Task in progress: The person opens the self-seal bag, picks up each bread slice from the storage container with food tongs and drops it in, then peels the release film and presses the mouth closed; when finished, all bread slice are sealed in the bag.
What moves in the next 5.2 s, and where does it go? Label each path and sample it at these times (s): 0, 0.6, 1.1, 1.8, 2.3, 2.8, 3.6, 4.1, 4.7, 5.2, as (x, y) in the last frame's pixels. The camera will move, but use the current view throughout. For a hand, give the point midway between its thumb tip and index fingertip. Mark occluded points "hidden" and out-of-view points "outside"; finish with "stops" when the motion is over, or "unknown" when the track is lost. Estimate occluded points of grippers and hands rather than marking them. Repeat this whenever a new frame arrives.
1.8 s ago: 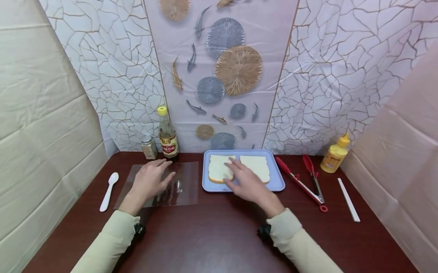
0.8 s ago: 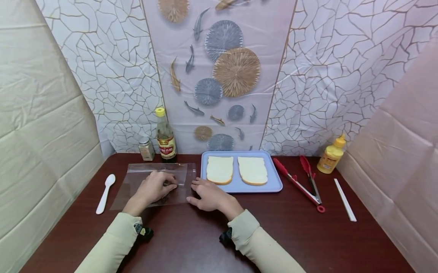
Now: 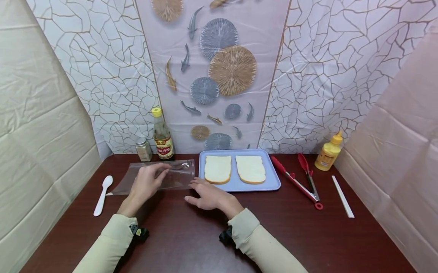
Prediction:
red-tipped metal food tongs: (300, 180) (300, 180) (300, 180) (303, 180) (302, 182) (305, 181) (275, 188) (261, 189) (268, 181) (274, 176)
white bread slice: (250, 169) (250, 169) (250, 169) (250, 169) (250, 169) (250, 169) (250, 169) (250, 169) (253, 165) (254, 159)
right hand: (192, 190) (232, 174) (305, 171) (312, 182) (309, 182) (310, 181) (279, 191) (266, 192) (274, 186) (279, 179)

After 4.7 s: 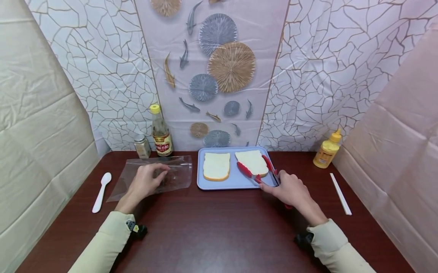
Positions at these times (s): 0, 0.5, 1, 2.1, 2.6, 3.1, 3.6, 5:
red-tipped metal food tongs: (267, 179) (272, 173) (255, 170) (220, 180) (212, 181) (204, 179) (202, 180) (193, 180)
white bread slice: (252, 163) (252, 157) (230, 157) (195, 175) (185, 177) (184, 175) (179, 177) (172, 177)
right hand: (273, 183) (277, 176) (262, 173) (230, 180) (220, 180) (215, 184) (212, 181) (203, 178)

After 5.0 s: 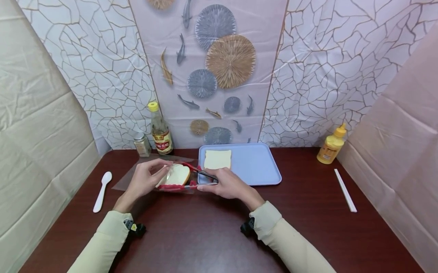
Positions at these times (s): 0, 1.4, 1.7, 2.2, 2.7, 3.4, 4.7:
red-tipped metal food tongs: (193, 179) (190, 175) (189, 177) (190, 178) (189, 180) (188, 180) (225, 170)
white bread slice: (172, 175) (170, 169) (169, 171) (169, 172) (167, 174) (165, 177) (150, 179)
left hand: (176, 166) (180, 169) (177, 171) (178, 176) (178, 173) (181, 174) (175, 171)
right hand: (204, 177) (198, 176) (198, 176) (199, 176) (197, 178) (197, 179) (233, 173)

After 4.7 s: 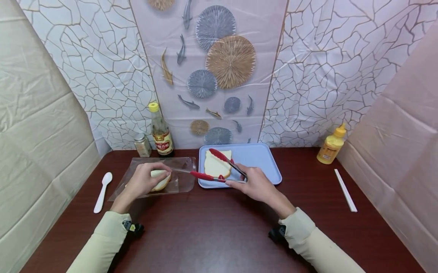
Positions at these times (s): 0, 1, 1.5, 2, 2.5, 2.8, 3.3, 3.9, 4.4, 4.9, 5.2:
red-tipped metal food tongs: (226, 170) (254, 173) (247, 171) (246, 169) (245, 167) (242, 169) (235, 175) (228, 181) (221, 181) (213, 179) (211, 179)
white bread slice: (218, 164) (218, 164) (218, 164) (226, 160) (221, 157) (216, 160) (206, 168) (199, 178) (194, 178) (186, 176) (184, 176)
right hand: (233, 173) (262, 175) (255, 175) (253, 174) (253, 168) (249, 169) (243, 174) (237, 181) (230, 180) (223, 177) (221, 178)

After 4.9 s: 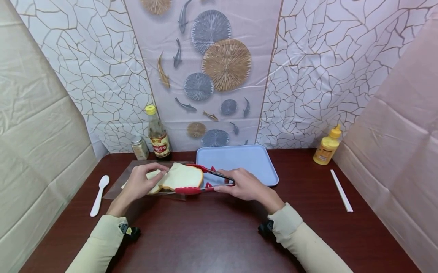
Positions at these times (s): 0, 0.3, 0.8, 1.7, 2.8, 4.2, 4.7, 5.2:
red-tipped metal food tongs: (210, 180) (208, 181) (197, 179) (178, 180) (179, 181) (227, 177) (273, 172) (302, 169)
white bread slice: (182, 177) (181, 177) (171, 177) (158, 178) stops
right hand: (220, 179) (218, 180) (207, 179) (189, 179) (189, 183) (236, 178) (281, 174) (307, 170)

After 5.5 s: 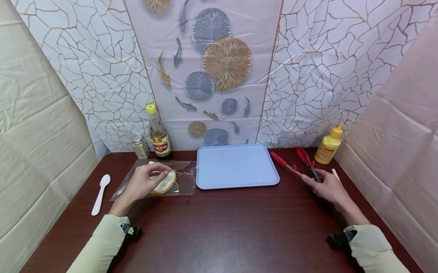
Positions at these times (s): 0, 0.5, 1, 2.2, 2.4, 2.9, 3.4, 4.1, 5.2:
left hand: (175, 171) (174, 171) (176, 172) (192, 161) stops
right hand: (308, 173) (311, 174) (289, 159) (195, 162) (195, 162) (196, 162) (199, 165) (196, 164) (198, 161)

